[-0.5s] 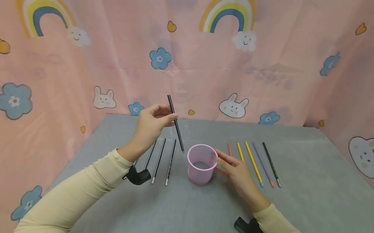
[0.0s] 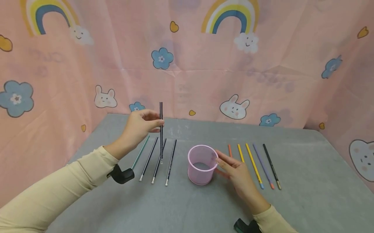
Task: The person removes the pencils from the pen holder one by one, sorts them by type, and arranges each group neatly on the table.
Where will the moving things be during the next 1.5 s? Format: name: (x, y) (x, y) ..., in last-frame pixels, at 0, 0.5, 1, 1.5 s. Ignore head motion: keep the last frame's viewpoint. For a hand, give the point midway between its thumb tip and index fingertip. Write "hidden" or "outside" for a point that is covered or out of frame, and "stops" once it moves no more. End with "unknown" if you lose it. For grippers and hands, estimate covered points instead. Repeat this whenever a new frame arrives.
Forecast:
black striped pencil: (161, 133) (152, 140) (139, 145) hidden
left hand: (169, 120) (162, 126) (152, 126) unknown

